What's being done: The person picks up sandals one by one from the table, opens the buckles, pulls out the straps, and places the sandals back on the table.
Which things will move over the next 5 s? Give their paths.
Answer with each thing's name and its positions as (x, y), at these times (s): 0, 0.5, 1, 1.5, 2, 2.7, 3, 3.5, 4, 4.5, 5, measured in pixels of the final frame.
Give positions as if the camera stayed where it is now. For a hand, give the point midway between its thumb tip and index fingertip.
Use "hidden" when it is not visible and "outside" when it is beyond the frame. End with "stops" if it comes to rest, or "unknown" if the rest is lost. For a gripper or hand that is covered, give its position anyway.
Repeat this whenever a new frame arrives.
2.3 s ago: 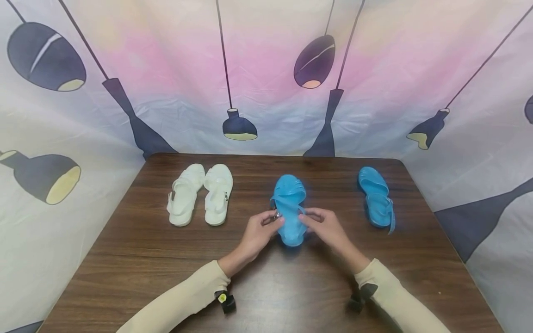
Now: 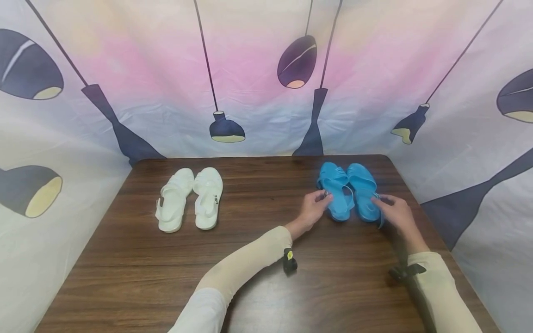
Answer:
blue sandal: (364, 192) (364, 192) (364, 192) (364, 192) (366, 192) (368, 182) (363, 177) (346, 178) (324, 179) (299, 188) (280, 203)
left hand: (326, 194) (328, 195) (327, 195) (327, 195) (329, 186) (349, 179) (350, 178) (337, 181) (315, 184) (289, 192) (269, 208)
right hand: (373, 197) (372, 196) (373, 196) (372, 194) (376, 193) (379, 183) (374, 180) (356, 181) (332, 184) (304, 192) (285, 207)

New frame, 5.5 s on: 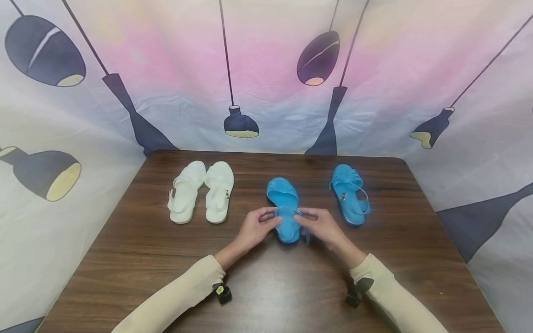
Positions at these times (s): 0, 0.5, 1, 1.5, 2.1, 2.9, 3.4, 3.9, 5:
left hand: (273, 214) (270, 217) (273, 208) (289, 216) (286, 222) stops
right hand: (290, 213) (287, 218) (288, 218) (290, 223) stops

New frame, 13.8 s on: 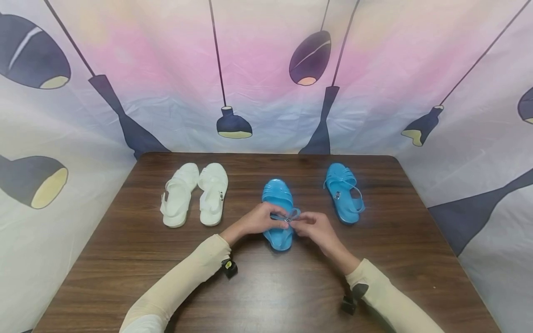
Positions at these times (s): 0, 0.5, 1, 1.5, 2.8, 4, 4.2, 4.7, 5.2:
left hand: (283, 223) (283, 222) (282, 221) (283, 221) (281, 221) (276, 218) (276, 218) (276, 217) (267, 212)
right hand: (285, 221) (282, 221) (281, 220) (284, 219) (295, 230) (278, 220) (278, 220) (279, 222) (282, 223)

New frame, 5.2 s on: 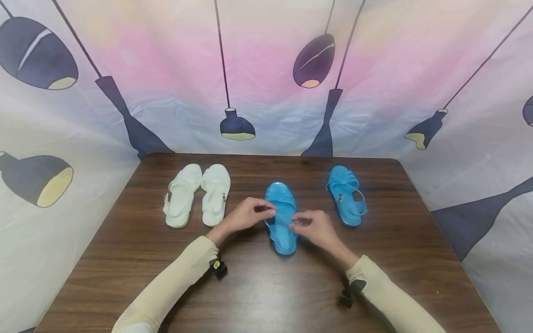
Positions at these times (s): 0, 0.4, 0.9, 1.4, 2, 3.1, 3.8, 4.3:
left hand: (270, 213) (281, 218) (274, 217) (283, 223) (270, 221) (271, 204) (277, 201) (265, 222)

